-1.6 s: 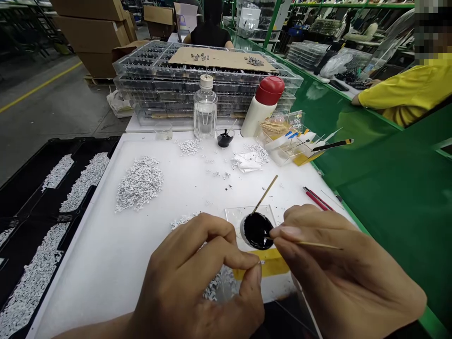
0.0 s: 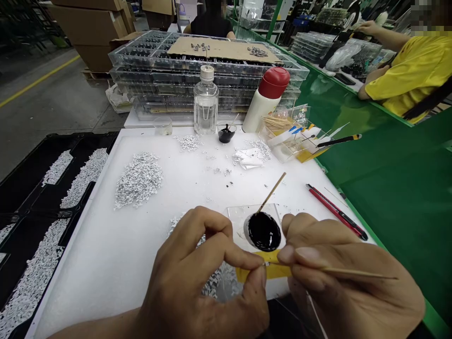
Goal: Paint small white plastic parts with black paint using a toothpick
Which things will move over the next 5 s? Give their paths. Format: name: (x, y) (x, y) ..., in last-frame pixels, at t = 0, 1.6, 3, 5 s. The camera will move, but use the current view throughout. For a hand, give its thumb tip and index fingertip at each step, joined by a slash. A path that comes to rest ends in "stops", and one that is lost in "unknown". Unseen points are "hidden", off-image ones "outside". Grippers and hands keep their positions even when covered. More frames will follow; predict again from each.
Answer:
wooden toothpick: (335, 270) hidden (344, 277) (334, 276)

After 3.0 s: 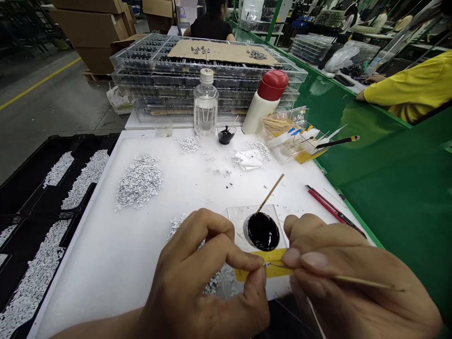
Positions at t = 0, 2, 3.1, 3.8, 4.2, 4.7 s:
wooden toothpick: (338, 277) (328, 276) (356, 272) (309, 238) (309, 238) (347, 275)
right hand: (260, 272)/(288, 259) (265, 256)/(284, 269) (246, 279)/(282, 251) (268, 229)/(279, 232) (249, 261)/(286, 237) (281, 259)/(299, 261)

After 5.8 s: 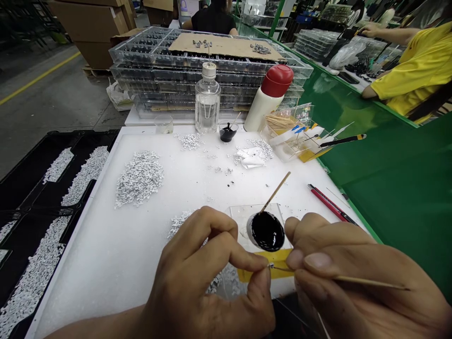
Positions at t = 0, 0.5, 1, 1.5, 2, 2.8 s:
wooden toothpick: (342, 278) (343, 279) (342, 279) (355, 279) (376, 281) (309, 227)
left hand: (235, 248)/(250, 269) (236, 250)/(250, 270) (235, 251)/(249, 272) (233, 249)/(248, 269) (232, 251)/(250, 274) (237, 255)/(263, 279)
right hand: (273, 248)/(299, 267) (279, 261)/(295, 268) (280, 267)/(297, 271) (287, 253)/(305, 263) (302, 274)/(298, 275) (314, 228)/(311, 225)

